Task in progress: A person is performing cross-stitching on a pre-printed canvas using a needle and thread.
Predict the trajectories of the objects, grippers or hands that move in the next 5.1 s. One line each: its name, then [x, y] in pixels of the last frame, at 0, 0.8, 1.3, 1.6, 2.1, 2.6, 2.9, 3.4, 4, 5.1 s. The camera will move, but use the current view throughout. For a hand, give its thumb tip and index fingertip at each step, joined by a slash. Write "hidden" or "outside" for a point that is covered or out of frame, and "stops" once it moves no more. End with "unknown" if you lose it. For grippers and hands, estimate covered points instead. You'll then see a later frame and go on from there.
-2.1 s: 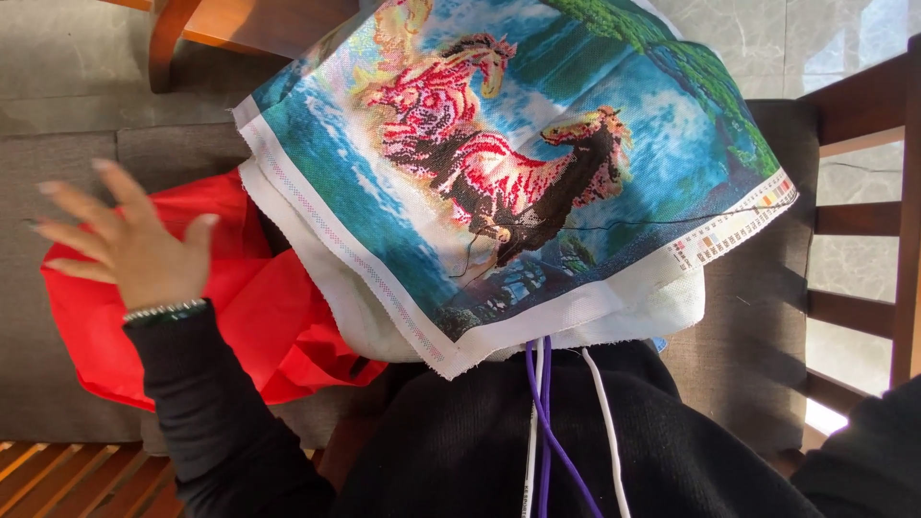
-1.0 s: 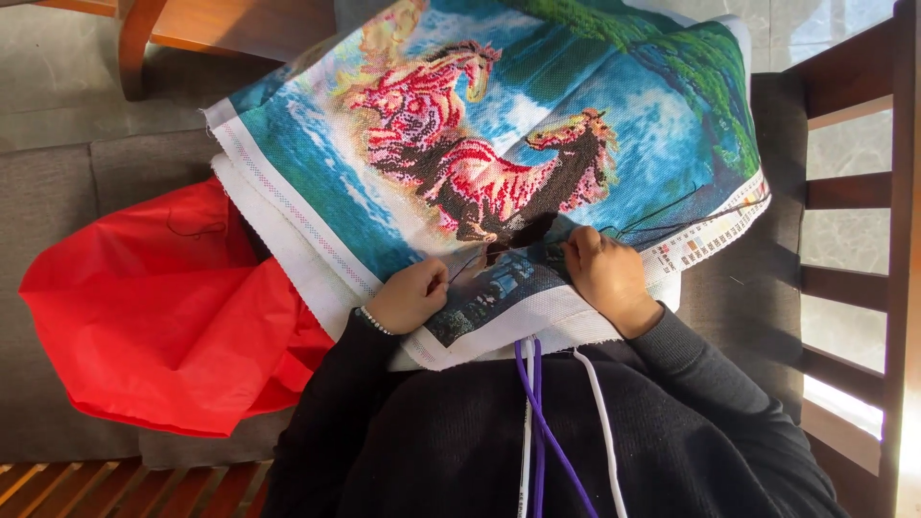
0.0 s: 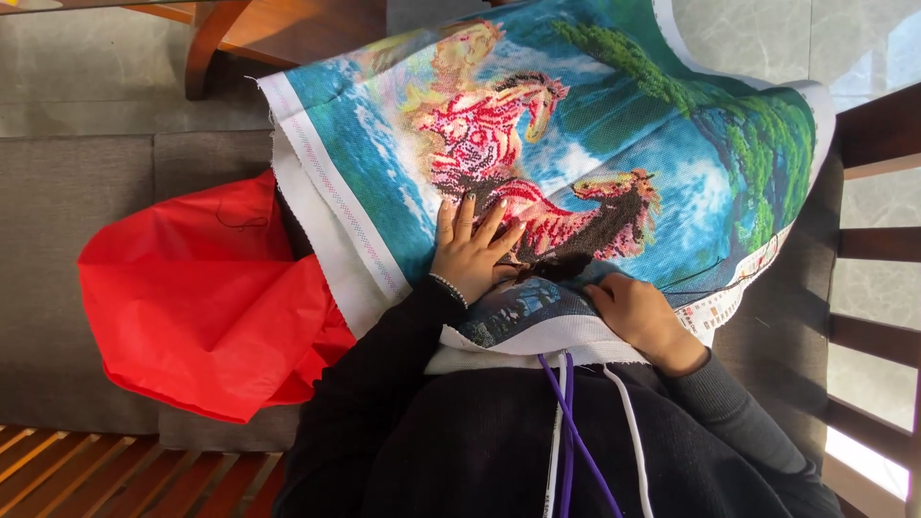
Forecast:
printed horse cross-stitch canvas: [547, 180] [546, 179] [544, 176] [546, 177] [540, 181] [540, 196] [540, 200] [534, 189] [526, 190] [526, 190]
long black embroidery thread: [706, 258] [706, 258] [706, 258] [706, 258] [706, 258] [706, 258] [706, 258] [706, 258] [706, 258] [477, 299]
left hand: [519, 271]/[524, 223] [499, 266]/[519, 236] [502, 264]/[511, 241] [498, 258]/[496, 221] [489, 270]/[493, 236] [482, 292]/[479, 266] [479, 293]/[474, 270] [475, 296]/[462, 237] [443, 284]/[467, 235] [455, 303]/[472, 225]
right hand: [585, 290]/[597, 296] [583, 290]/[600, 297] [603, 263]/[618, 231] [631, 257]/[667, 186] [623, 270]/[676, 215] [621, 293]/[661, 249] [622, 295]/[661, 250] [612, 276]/[666, 226] [661, 240]/[673, 190] [521, 267]/[445, 248]

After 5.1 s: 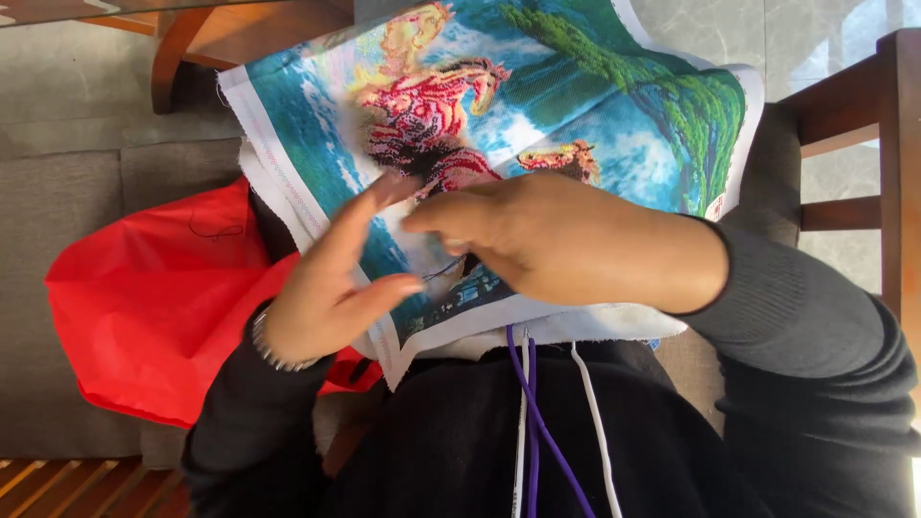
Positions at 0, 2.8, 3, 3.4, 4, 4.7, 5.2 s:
long black embroidery thread: [443, 269] [357, 206] [343, 215] [368, 211] [312, 230] [284, 225] [308, 263]
left hand: [422, 275]/[434, 199] outside outside/[20, 251] [346, 277]/[307, 202] [214, 197]/[244, 205] [160, 181]/[192, 177] [312, 218]/[325, 216]
right hand: [483, 236]/[409, 221] [695, 85]/[703, 80] [576, 137]/[567, 133] [458, 215]/[452, 217] [469, 242]/[458, 240] [492, 274]/[488, 280] [424, 252]/[383, 190]

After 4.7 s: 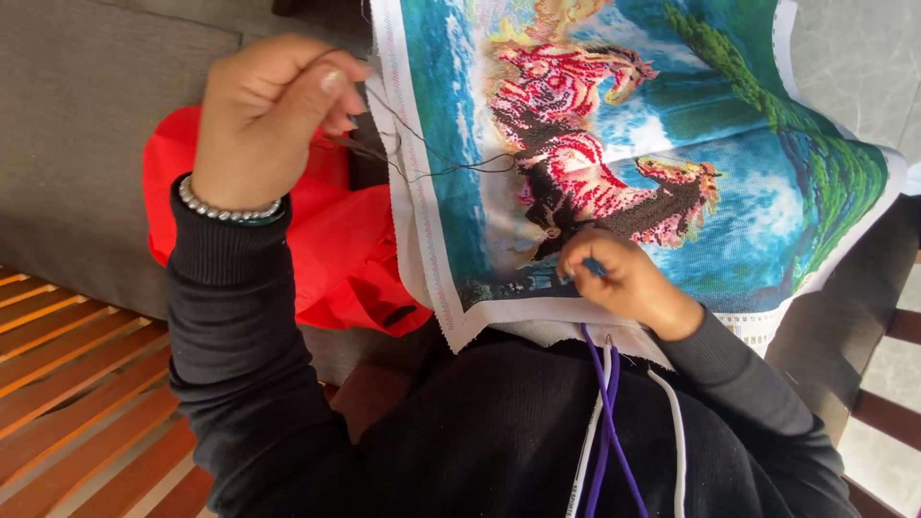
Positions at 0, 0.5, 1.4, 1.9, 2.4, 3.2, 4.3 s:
long black embroidery thread: [403, 151] [431, 196] [452, 185] stops
small sewing needle: hidden hidden [617, 144] [597, 188] [561, 224] [614, 217] [611, 221]
left hand: [336, 65]/[362, 72] [486, 144]/[492, 147] [625, 136]/[622, 184] [604, 151]/[624, 143] [592, 162]/[610, 162] [598, 219]/[609, 224] [593, 225]/[599, 229]
right hand: [572, 268]/[567, 271] [552, 217]/[543, 143] [609, 150]/[616, 135] [591, 196]/[596, 182] [566, 221]/[568, 213] [624, 213]/[618, 205] [623, 224]/[613, 215]

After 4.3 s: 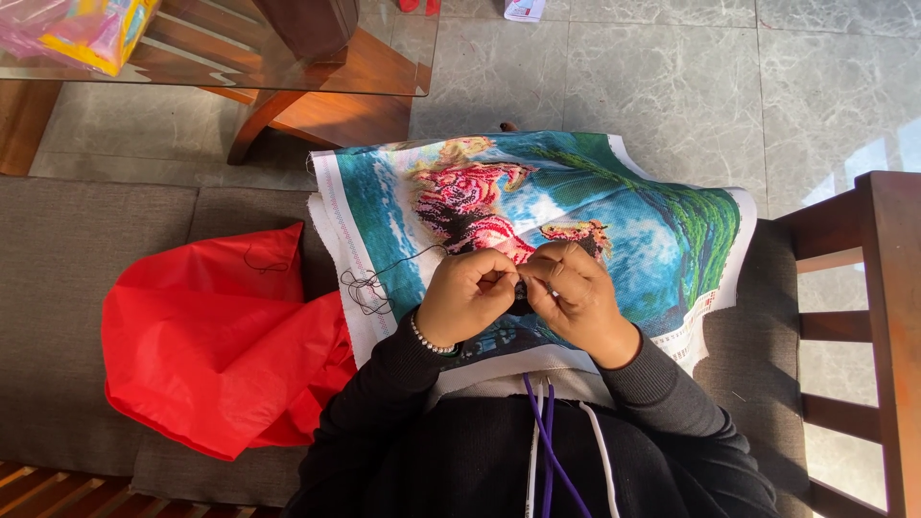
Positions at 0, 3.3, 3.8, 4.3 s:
long black embroidery thread: [383, 270] hidden hidden [316, 378]
small sewing needle: [520, 272] hidden [474, 241] [562, 287]
right hand: [529, 273]/[520, 268] [802, 227]/[801, 232] [874, 218]/[884, 235] [586, 287]/[580, 286]

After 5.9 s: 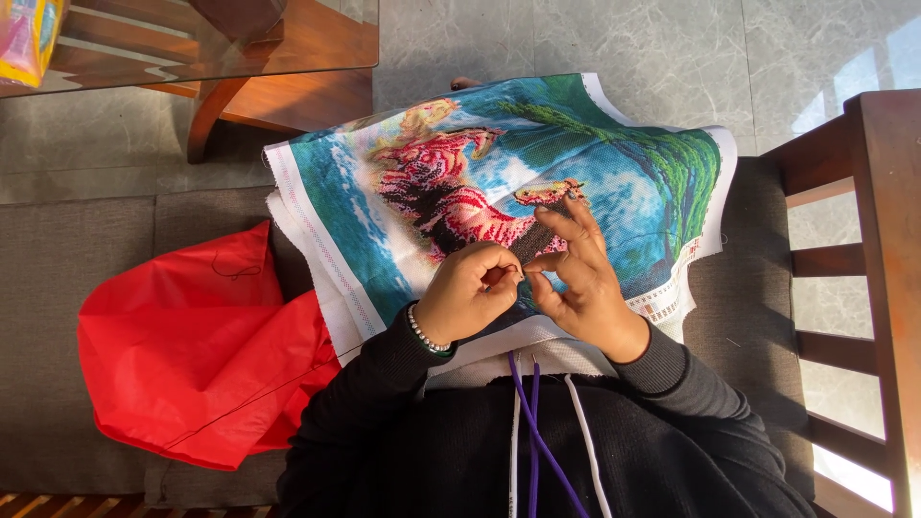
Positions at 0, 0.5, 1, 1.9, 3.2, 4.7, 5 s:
small sewing needle: [521, 269] [517, 269] [522, 269] [521, 266] [517, 258] [502, 252] [501, 253]
left hand: [515, 277]/[515, 279] [513, 274]/[512, 276] [514, 274]/[515, 279] [513, 275]/[514, 273] [511, 282]/[516, 261] [493, 257]/[498, 263] [489, 252]/[496, 257]
right hand: [531, 271]/[530, 269] [525, 274]/[522, 268] [532, 269]/[532, 266] [530, 265]/[530, 262] [528, 260]/[528, 264] [511, 252]/[511, 251] [510, 257]/[514, 257]

